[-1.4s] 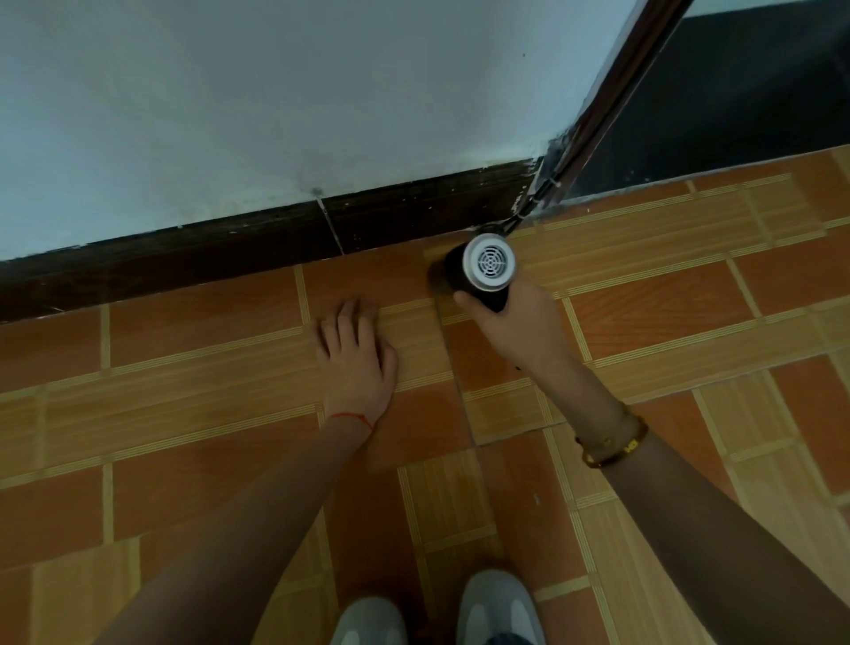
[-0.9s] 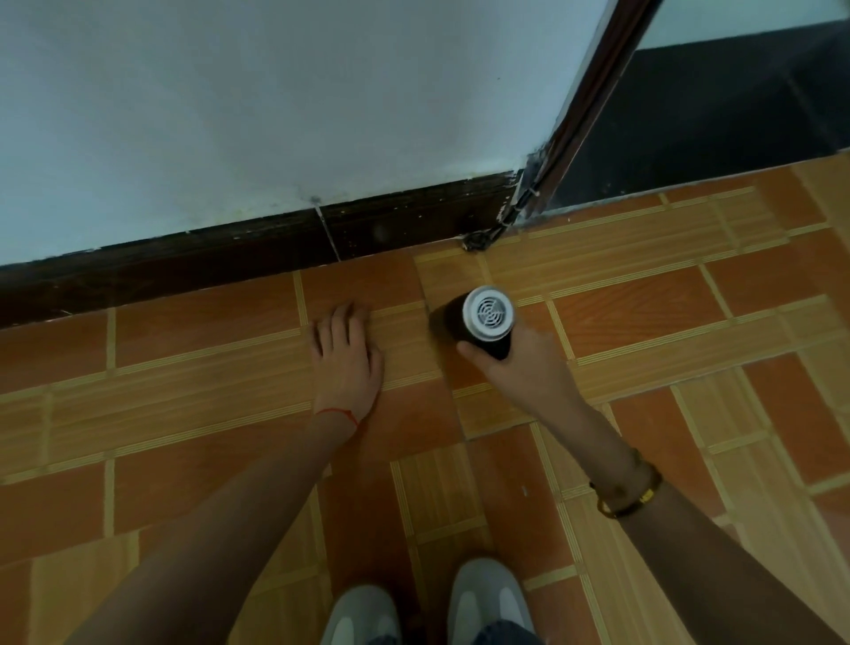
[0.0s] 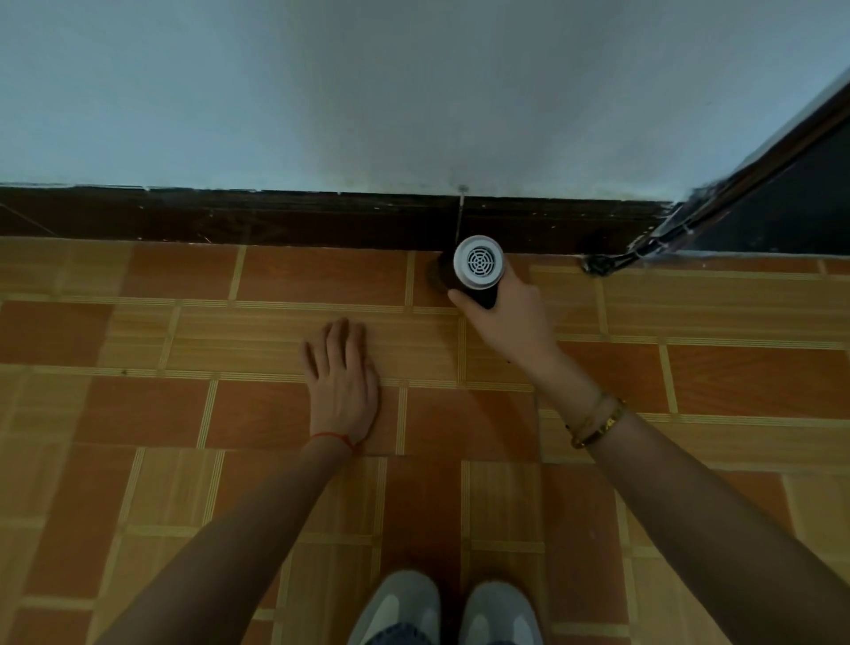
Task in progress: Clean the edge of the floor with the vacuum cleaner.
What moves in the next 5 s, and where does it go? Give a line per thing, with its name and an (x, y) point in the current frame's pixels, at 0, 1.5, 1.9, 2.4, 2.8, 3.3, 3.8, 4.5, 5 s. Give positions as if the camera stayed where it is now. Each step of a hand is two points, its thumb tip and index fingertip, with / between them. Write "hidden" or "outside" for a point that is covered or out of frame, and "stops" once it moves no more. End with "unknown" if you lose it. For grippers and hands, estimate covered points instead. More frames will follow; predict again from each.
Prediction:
black handheld vacuum cleaner: (473, 269) (335, 262) (320, 249) (286, 249) (266, 253) (182, 309) (138, 266) (223, 251) (293, 311)
left hand: (367, 359)/(357, 329) (279, 370)/(261, 345) (279, 370)/(260, 342) (280, 369)/(260, 343) (274, 367)/(258, 341) (179, 408)/(155, 390) (178, 408)/(153, 388) (178, 408)/(154, 389) (210, 399)/(195, 378)
right hand: (450, 291)/(481, 253) (319, 288)/(338, 243) (301, 274)/(323, 228) (270, 273)/(286, 227) (248, 282)/(268, 236) (176, 340)/(178, 286) (139, 288)/(139, 232) (209, 281)/(226, 228) (278, 343)/(295, 293)

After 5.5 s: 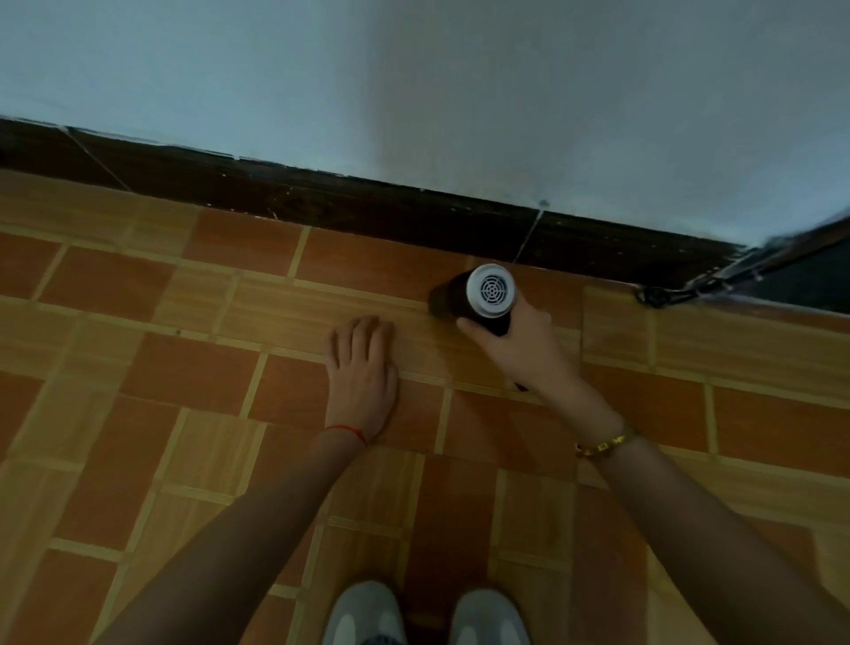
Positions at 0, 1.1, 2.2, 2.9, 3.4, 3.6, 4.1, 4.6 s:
black handheld vacuum cleaner: (481, 297) (644, 295) (502, 277) (330, 228) (245, 219) (226, 211) (179, 199) (130, 186)
left hand: (387, 360)/(385, 330) (421, 362)/(414, 331) (386, 363)/(378, 332) (226, 386)/(203, 365) (199, 364)/(176, 345) stops
right hand: (460, 321)/(485, 280) (610, 306)/(653, 286) (480, 299)/(509, 260) (315, 253)/(339, 211) (235, 245)/(250, 196) (216, 234)/(230, 183) (172, 223)/(183, 177) (123, 212)/(135, 171)

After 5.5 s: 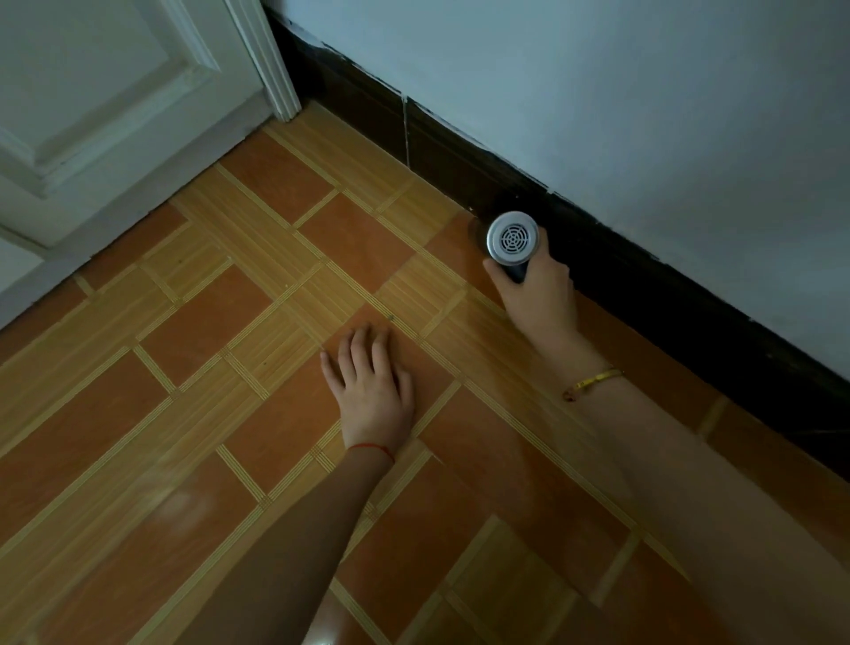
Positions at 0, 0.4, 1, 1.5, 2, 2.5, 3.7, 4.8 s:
black handheld vacuum cleaner: (510, 241) (619, 323) (675, 438) (743, 523) (826, 594) (801, 644) outside outside
left hand: (397, 365)/(381, 336) (410, 376)/(400, 343) (535, 448)/(539, 407) (575, 486)/(584, 443) (602, 505)/(612, 463) (631, 516)/(652, 479) (649, 525)/(662, 482) (654, 526)/(661, 483)
right hand: (485, 262)/(525, 223) (585, 339)/(632, 308) (646, 461)/(680, 421) (706, 539)/(742, 498) (784, 604)/(826, 578) outside/(807, 623) outside outside

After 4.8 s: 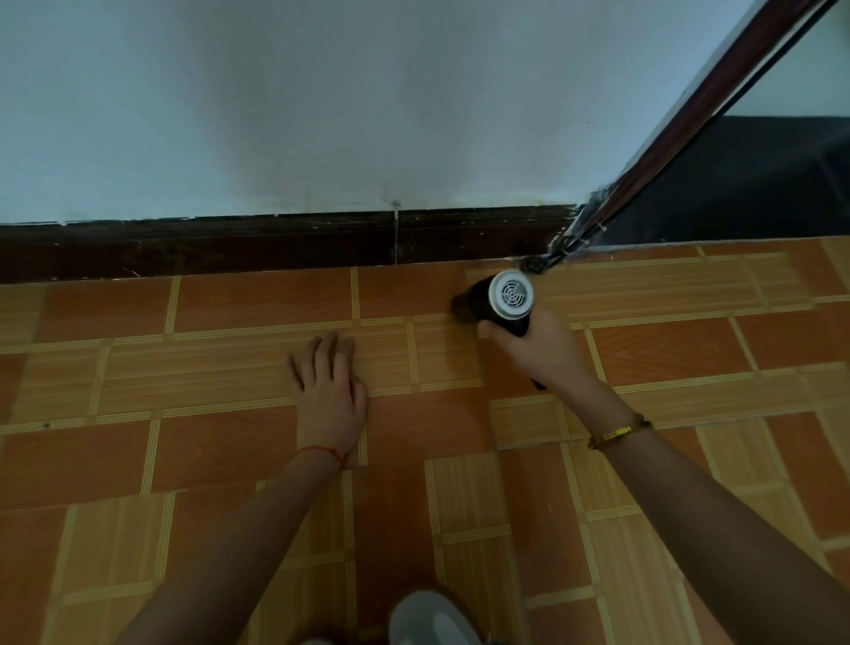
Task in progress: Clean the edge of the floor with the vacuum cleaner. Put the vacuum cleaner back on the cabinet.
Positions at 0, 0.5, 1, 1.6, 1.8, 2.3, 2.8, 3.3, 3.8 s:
black handheld vacuum cleaner: (501, 301) (495, 338) (470, 369) (442, 329) (408, 322) (347, 331) (366, 291) hidden hidden
left hand: (355, 376)/(348, 346) (354, 377)/(348, 345) (355, 379)/(350, 341) (338, 360)/(333, 335) (307, 350)/(320, 347) (287, 387)/(305, 370) (257, 364)/(273, 355) unknown
right hand: (481, 324)/(499, 306) (480, 362)/(502, 316) (456, 397)/(473, 354) (424, 342)/(429, 351) (396, 327)/(397, 351) (343, 336)/(343, 368) (363, 279)/(350, 333) unknown

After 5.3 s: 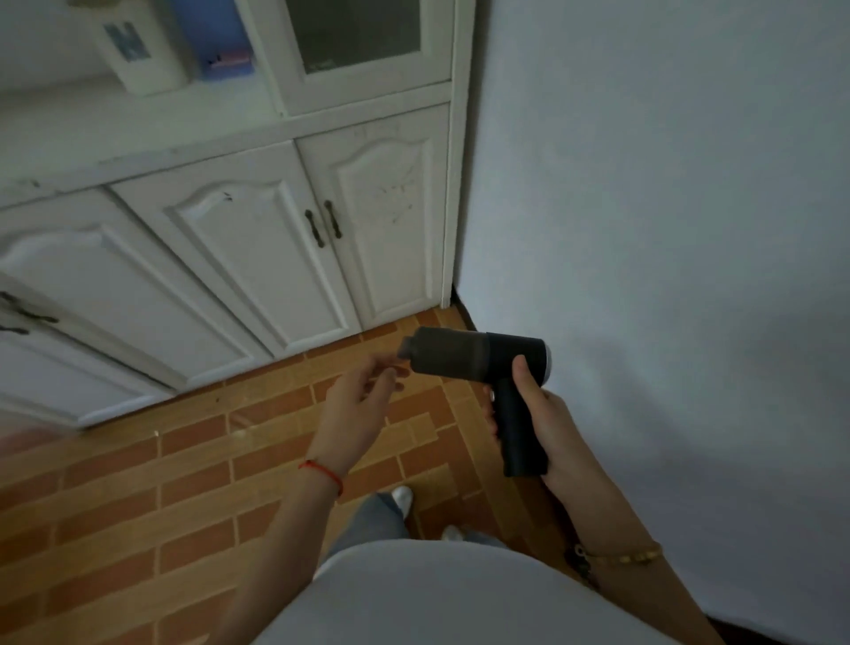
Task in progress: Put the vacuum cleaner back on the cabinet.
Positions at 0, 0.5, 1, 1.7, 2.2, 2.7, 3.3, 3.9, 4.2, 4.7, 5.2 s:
black handheld vacuum cleaner: (494, 370) (402, 358) (211, 344) (85, 258) outside outside outside outside outside outside outside
left hand: (388, 367)/(406, 359) (299, 409)/(313, 390) (107, 414)/(120, 388) outside outside outside outside outside outside outside outside
right hand: (508, 361)/(480, 395) (409, 345)/(401, 388) (209, 329)/(222, 378) (81, 244)/(98, 291) outside/(9, 205) outside outside outside outside outside outside

